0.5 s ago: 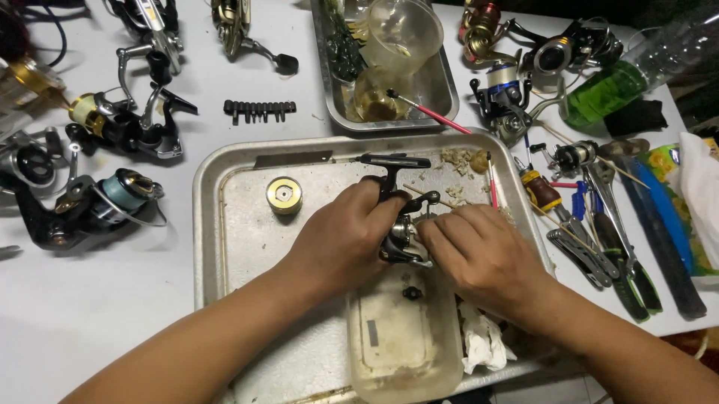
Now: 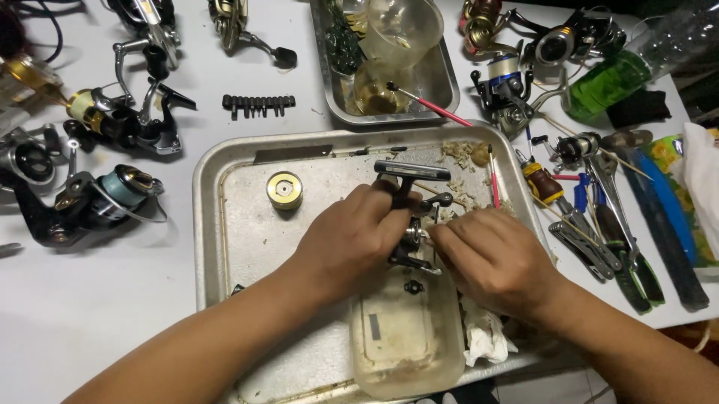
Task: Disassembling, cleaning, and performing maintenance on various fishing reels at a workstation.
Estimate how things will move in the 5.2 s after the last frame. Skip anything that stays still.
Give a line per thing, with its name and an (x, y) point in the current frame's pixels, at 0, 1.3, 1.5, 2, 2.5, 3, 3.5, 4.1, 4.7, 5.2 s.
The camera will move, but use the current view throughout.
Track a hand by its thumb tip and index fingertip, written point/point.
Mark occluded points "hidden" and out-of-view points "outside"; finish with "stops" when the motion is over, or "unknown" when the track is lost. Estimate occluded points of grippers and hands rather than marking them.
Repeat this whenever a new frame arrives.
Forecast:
black spinning reel body without spool: (407, 232) (404, 231) (406, 229) (416, 240) (416, 245) (432, 267) (420, 247) (413, 234) (243, 200) (260, 278)
small soiled tissue scrap: hidden (488, 236) (515, 245) (496, 250) (505, 258) (514, 267) (524, 276) (528, 235) (509, 238) (521, 270)
left hand: (390, 227)/(395, 215) (378, 239)/(406, 195) (393, 220)/(405, 199) (412, 235)/(426, 210) (411, 237)/(398, 229) (420, 253)/(444, 223) (416, 234)/(431, 218) (402, 224)/(417, 193) (274, 229)/(265, 132) (273, 290)/(252, 225)
right hand: (435, 240)/(433, 232) (497, 244)/(494, 232) (525, 250)/(520, 256) (485, 269)/(489, 246) (457, 259)/(457, 250) (443, 266)/(454, 266) (490, 268)/(483, 267) (534, 254)/(529, 228) (513, 249)/(512, 243) (522, 280)/(520, 261)

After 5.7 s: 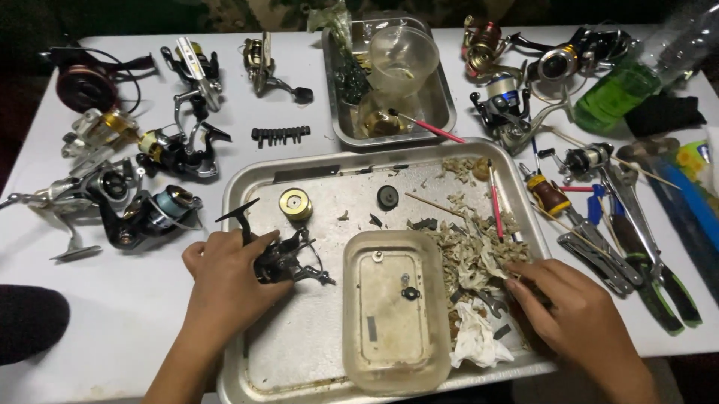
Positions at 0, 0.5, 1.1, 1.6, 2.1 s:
black spinning reel body without spool: (277, 259) (295, 265) stops
small soiled tissue scrap: (506, 273) (496, 264) (539, 254) (541, 261) (525, 270)
left hand: (292, 285)/(276, 237) (263, 310)/(237, 245) (537, 257)/(550, 265) (547, 256)/(548, 259) (515, 275)/(516, 261)
right hand: (513, 290)/(507, 269) (496, 274)/(497, 267) (540, 264)/(546, 251) (527, 275)/(556, 239) (527, 275)/(530, 262)

